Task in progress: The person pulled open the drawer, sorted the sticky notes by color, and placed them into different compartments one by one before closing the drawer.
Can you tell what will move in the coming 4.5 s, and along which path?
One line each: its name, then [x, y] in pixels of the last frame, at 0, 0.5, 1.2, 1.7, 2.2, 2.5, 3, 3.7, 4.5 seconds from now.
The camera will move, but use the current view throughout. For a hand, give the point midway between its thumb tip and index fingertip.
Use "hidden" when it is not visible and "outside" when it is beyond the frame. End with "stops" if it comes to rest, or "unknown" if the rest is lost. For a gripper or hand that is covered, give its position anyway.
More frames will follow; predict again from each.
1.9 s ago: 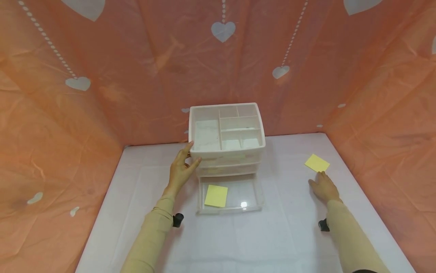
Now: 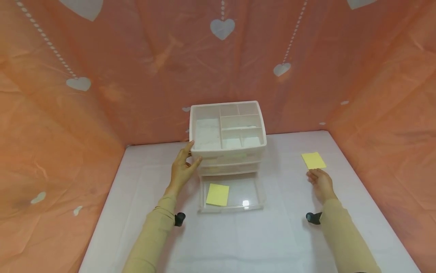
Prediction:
yellow sticky note pad: [313, 160] [313, 161] [311, 162] [310, 161] [310, 161] [310, 161] [309, 160] [312, 168] [309, 171]

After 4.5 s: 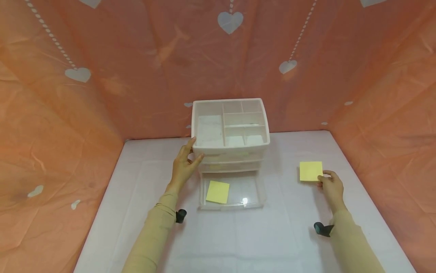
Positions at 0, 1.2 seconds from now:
yellow sticky note pad: [311, 171] [271, 172]
right hand: [319, 173] [278, 168]

